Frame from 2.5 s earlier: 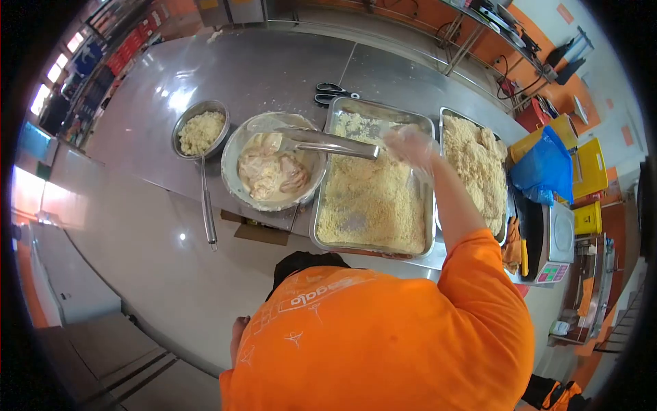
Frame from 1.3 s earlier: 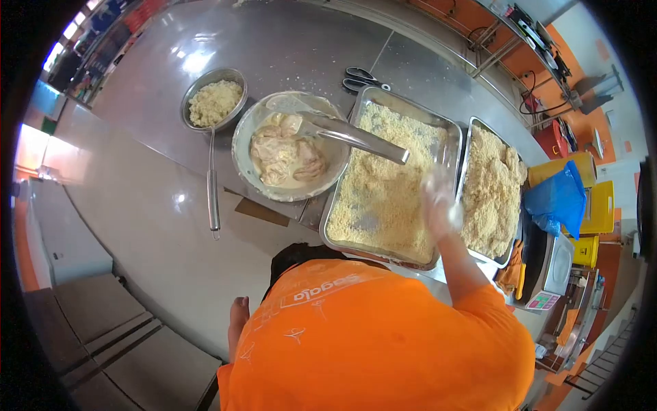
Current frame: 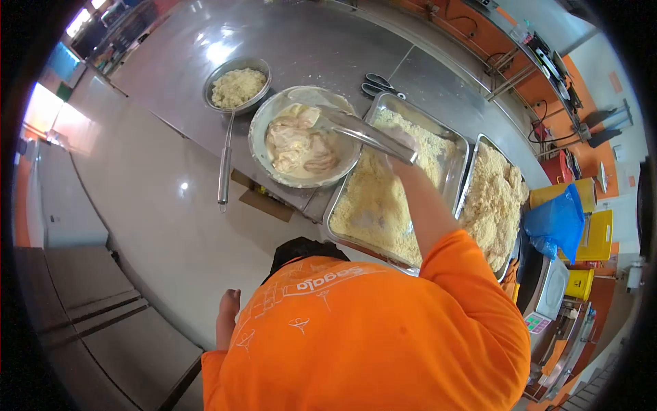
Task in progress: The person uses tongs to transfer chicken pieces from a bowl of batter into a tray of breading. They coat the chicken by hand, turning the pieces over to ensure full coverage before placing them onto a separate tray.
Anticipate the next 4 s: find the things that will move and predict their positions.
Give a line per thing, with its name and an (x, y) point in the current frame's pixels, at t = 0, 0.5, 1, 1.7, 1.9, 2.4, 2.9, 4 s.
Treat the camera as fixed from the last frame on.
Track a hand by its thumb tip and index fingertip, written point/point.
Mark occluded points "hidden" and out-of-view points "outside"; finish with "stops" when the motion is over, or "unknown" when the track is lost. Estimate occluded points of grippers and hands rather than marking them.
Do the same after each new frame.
left hand: (238, 291)/(235, 294) (236, 285)/(234, 289) (242, 272)/(240, 276) (243, 262)/(239, 265) (243, 269)/(238, 272) (242, 277)/(239, 281) (237, 269)/(233, 273) (240, 271)/(235, 275)
right hand: (382, 141)/(387, 139) (387, 148)/(394, 137) (373, 180)/(365, 171) (414, 168)/(402, 154) (411, 150)/(411, 137) (380, 167)/(383, 151) (408, 145)/(415, 133) (410, 191)/(419, 174)

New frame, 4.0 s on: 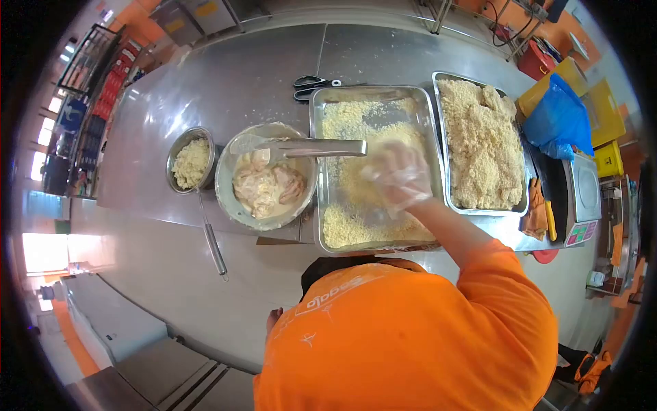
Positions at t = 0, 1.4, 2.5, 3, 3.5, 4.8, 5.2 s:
breaded chicken piece: hidden hidden hidden hidden hidden (401, 162) (388, 151)
right hand: (379, 179)/(381, 156) (354, 146)/(351, 127) (367, 127)/(376, 109) (368, 120)/(372, 100) (357, 130)/(359, 108) (405, 153)/(396, 138) (388, 149)/(388, 141)

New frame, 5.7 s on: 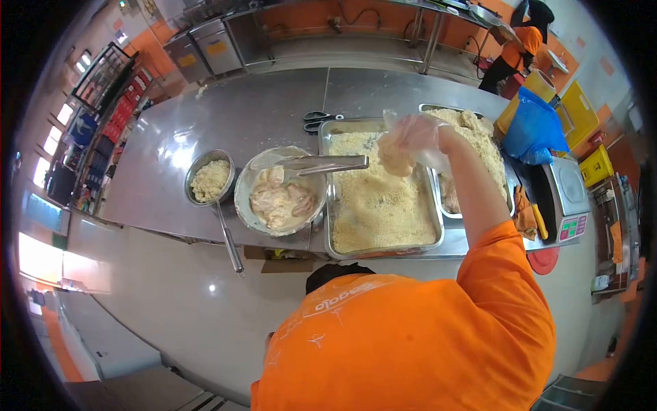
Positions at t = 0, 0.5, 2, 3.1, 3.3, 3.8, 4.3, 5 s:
breaded chicken piece: (395, 154) (461, 136) (471, 177) stops
left hand: (278, 332)/(276, 337) (279, 324)/(276, 328) (352, 318)/(345, 321) (329, 344)/(325, 348) (314, 356)/(310, 361) (286, 326)/(285, 330) (287, 335)/(287, 340) (280, 327)/(279, 333)
right hand: (405, 138)/(400, 126) (482, 125)/(478, 116) (503, 164)/(497, 159) (366, 186)/(359, 165) (355, 174)/(354, 156) (387, 183)/(384, 164) (366, 194)/(364, 187) (345, 144)/(347, 130)

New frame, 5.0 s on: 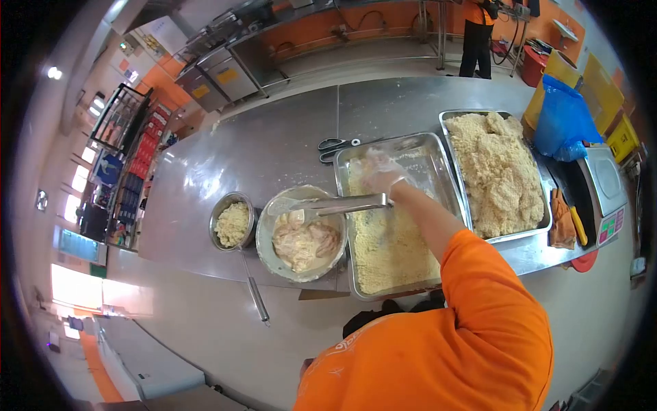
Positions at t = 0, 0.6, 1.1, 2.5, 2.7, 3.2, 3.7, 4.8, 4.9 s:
metal tongs: (336, 204) (336, 204) (336, 204) (336, 204) (336, 204) (336, 204) (320, 210) (319, 187) (322, 192)
left hand: (316, 356)/(316, 360) (322, 339)/(320, 343) (332, 340)/(328, 344) (341, 344)/(338, 347) (333, 348)/(329, 351) (324, 363)/(321, 366) (325, 368)/(324, 371) stops
right hand: (363, 175)/(363, 158) (386, 221)/(380, 217) (502, 159)/(499, 144) (457, 207)/(458, 181) (406, 251)/(403, 224) (365, 259)/(363, 229) (353, 222)/(334, 202) (339, 203)/(349, 189) (342, 210)/(349, 192)

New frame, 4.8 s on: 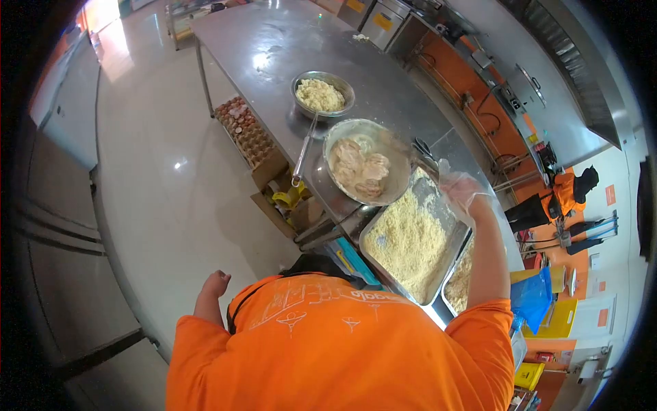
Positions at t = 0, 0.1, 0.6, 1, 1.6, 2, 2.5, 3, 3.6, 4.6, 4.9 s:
metal tongs: (419, 159) (422, 164) (405, 184) (409, 182) (396, 171) (399, 174) (409, 168) (411, 172) (399, 164) (422, 164) (420, 180)
battered chicken piece: (376, 167) (376, 167) (377, 165) (373, 161) (367, 156) (369, 155) (374, 143) (375, 153) (366, 153) (391, 127) (389, 150)
left hand: (229, 276)/(223, 277) (229, 275)/(222, 275) (228, 277)/(220, 277) (225, 279)/(218, 279) (225, 281)/(218, 281) (227, 283)/(221, 282) (229, 276)/(223, 276) (229, 276)/(222, 275) (230, 277)/(223, 277) (228, 278)/(220, 278) (241, 272)/(234, 270)
right hand: (442, 183)/(447, 184) (444, 188)/(451, 185) (438, 199)/(441, 195) (439, 199)/(446, 204) (425, 195)/(426, 184) (430, 197)/(435, 185) (439, 196)/(434, 189) (435, 193)/(436, 191) (427, 174)/(430, 168) (440, 209)/(441, 199) (442, 223)/(442, 209)

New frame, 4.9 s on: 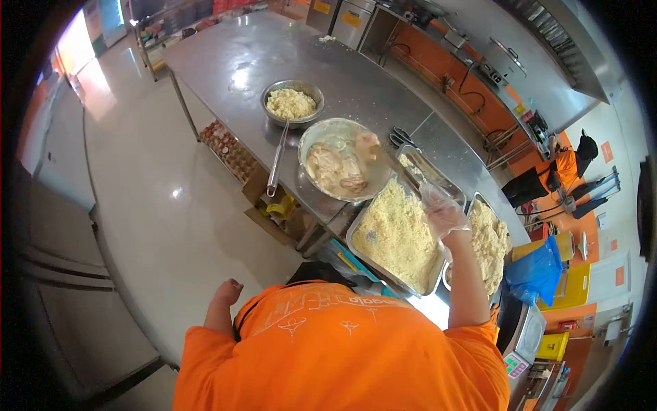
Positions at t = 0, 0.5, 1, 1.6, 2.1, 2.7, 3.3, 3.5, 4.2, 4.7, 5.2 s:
metal tongs: (399, 169) (379, 165) (392, 154) (449, 214) (469, 260) (472, 248) (379, 151) (365, 150) (448, 209) (453, 270) (445, 271)
battered chicken piece: (366, 145) (345, 151) (353, 133) (410, 176) (419, 231) stops
left hand: (241, 286)/(235, 286) (234, 294)/(228, 294) (230, 293)/(224, 294) (236, 284)/(229, 284) (253, 268)/(247, 267) (237, 280)/(230, 279) (242, 277)/(235, 277) (233, 305)/(228, 305) (245, 280)/(237, 280) (268, 266)/(261, 264) (243, 282)/(236, 280)
right hand: (427, 209)/(426, 194) (398, 175)/(397, 163) (413, 171)/(420, 181) (467, 261)/(471, 251) (479, 302)/(477, 284) (479, 285)/(478, 266) (411, 170)/(405, 157) (400, 167)/(391, 152) (456, 263)/(460, 257) (457, 301)/(451, 304) (452, 301)/(446, 307)

